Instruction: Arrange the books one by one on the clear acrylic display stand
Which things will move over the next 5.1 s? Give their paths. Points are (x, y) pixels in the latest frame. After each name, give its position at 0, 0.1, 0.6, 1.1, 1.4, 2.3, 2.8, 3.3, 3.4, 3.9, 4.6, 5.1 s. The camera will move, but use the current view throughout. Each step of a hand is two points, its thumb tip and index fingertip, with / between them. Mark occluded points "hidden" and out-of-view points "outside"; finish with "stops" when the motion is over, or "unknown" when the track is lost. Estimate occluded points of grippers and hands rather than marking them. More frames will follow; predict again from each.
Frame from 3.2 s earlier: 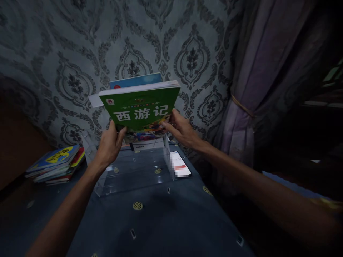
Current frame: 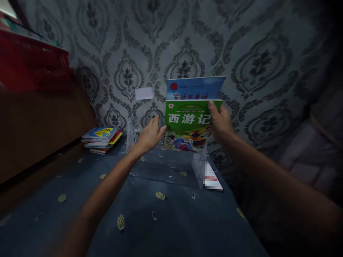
small blue book with yellow heart: (100, 133) (100, 133) (100, 133) (100, 133) (100, 134) (94, 180) (95, 189) (123, 211) (134, 213) (166, 219) (178, 220) (178, 220)
left hand: (164, 126)/(161, 118) (148, 129)/(148, 123) (111, 137)/(105, 135) (109, 139)/(104, 138) (104, 142)/(102, 140) (102, 180)/(102, 178) (95, 178)/(91, 177) (115, 205)/(107, 207) (124, 207)/(116, 209) (151, 211)/(145, 212) (158, 196)/(160, 189) (160, 196)/(161, 187)
right hand: (208, 101)/(202, 105) (209, 103)/(205, 105) (200, 167)/(195, 164) (166, 201)/(160, 203) (165, 202)/(160, 204) (165, 204)/(158, 204) (165, 204)/(158, 205) (167, 202)/(160, 201) (168, 201)/(161, 198) (179, 197)/(172, 188) (163, 206)/(155, 194) (181, 198)/(175, 186)

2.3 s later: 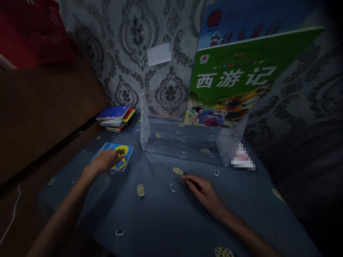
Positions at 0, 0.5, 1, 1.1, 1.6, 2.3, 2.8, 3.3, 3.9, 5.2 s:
small blue book with yellow heart: (114, 156) (117, 164) (144, 184) (155, 186) (189, 195) (202, 197) stops
left hand: (121, 156)/(121, 155) (114, 154)/(111, 153) (135, 178)/(128, 179) (143, 181)/(136, 181) (171, 185)/(165, 186) (178, 172)/(179, 166) (179, 173)/(180, 164) (179, 173)/(181, 165) (184, 180)/(189, 176) (185, 184)/(192, 182)
right hand: (185, 181)/(178, 180) (186, 181)/(178, 181) (188, 179)/(180, 178) (189, 178)/(181, 174) (201, 175)/(194, 166) (183, 182)/(174, 171) (203, 176)/(196, 164) (212, 174)/(201, 164) (211, 173)/(199, 165) (219, 207)/(207, 195)

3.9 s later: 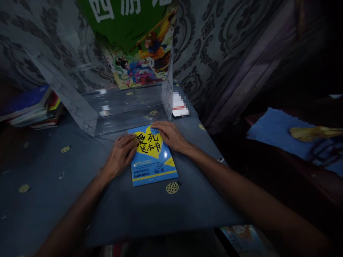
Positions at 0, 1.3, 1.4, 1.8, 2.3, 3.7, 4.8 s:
small blue book with yellow heart: (152, 154) (152, 154) (152, 154) (152, 154) (152, 154) (150, 154) (141, 152)
left hand: (136, 147)/(141, 142) (138, 151)/(144, 146) (137, 151)/(144, 146) (137, 152)/(144, 146) (138, 151)/(144, 146) (131, 188)/(142, 179) (168, 153)/(162, 146)
right hand: (159, 131)/(149, 128) (166, 156)/(157, 150) (166, 157)/(158, 152) (168, 164)/(159, 157) (168, 166)/(160, 159) (174, 183)/(163, 177) (178, 132)/(169, 127)

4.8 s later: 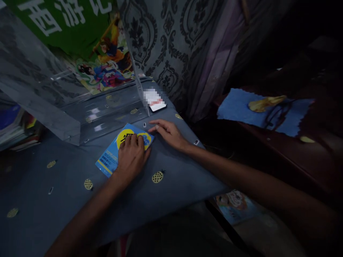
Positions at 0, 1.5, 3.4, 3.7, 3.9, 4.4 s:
small blue book with yellow heart: (124, 151) (124, 152) (122, 160) (127, 156) stops
left hand: (149, 146)/(144, 141) (149, 147)/(144, 140) (114, 186)/(116, 184) (114, 158)/(114, 150) (119, 150)/(117, 144) (125, 146)/(117, 146)
right hand: (155, 126)/(147, 123) (154, 138)/(146, 135) (127, 194)/(121, 192) (132, 185)/(123, 182) (143, 152)/(137, 144) (144, 151)/(139, 139)

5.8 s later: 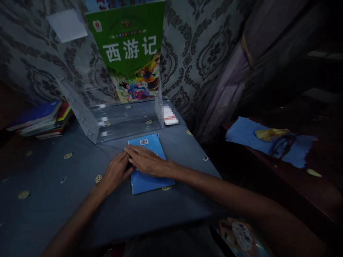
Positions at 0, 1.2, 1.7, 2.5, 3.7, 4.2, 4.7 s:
small blue book with yellow heart: (150, 163) (150, 163) (149, 164) (151, 151) stops
left hand: (134, 162)/(136, 156) (160, 187)/(173, 181) (131, 171)/(134, 157) (132, 161)/(137, 147) (136, 144)/(139, 136) (154, 177)/(168, 170) (137, 180)/(144, 164)
right hand: (128, 160)/(123, 150) (154, 148)/(150, 139) (167, 187)/(159, 169) (167, 174)/(161, 160) (157, 139)/(152, 132) (156, 139)/(152, 132) (165, 180)/(155, 167)

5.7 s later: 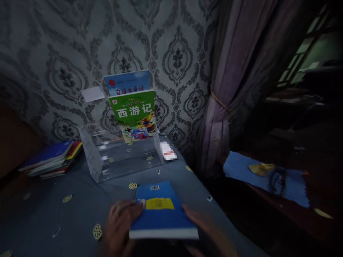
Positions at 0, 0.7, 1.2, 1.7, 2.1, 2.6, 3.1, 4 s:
small blue book with yellow heart: (160, 207) (150, 172) (148, 170) (143, 159) (132, 116) (138, 130) (147, 135) (142, 134)
left hand: (137, 228)/(142, 209) (142, 187)/(141, 176) (142, 183)/(140, 175) (136, 172)/(134, 166) (125, 135)/(123, 130) (131, 144)/(132, 141) (136, 146)/(133, 147) (133, 142)/(129, 137)
right hand: (190, 246)/(183, 215) (162, 184)/(158, 172) (160, 181)/(157, 170) (155, 171)/(151, 159) (148, 130)/(144, 129) (151, 140)/(148, 138) (154, 136)/(152, 129) (154, 133)/(152, 128)

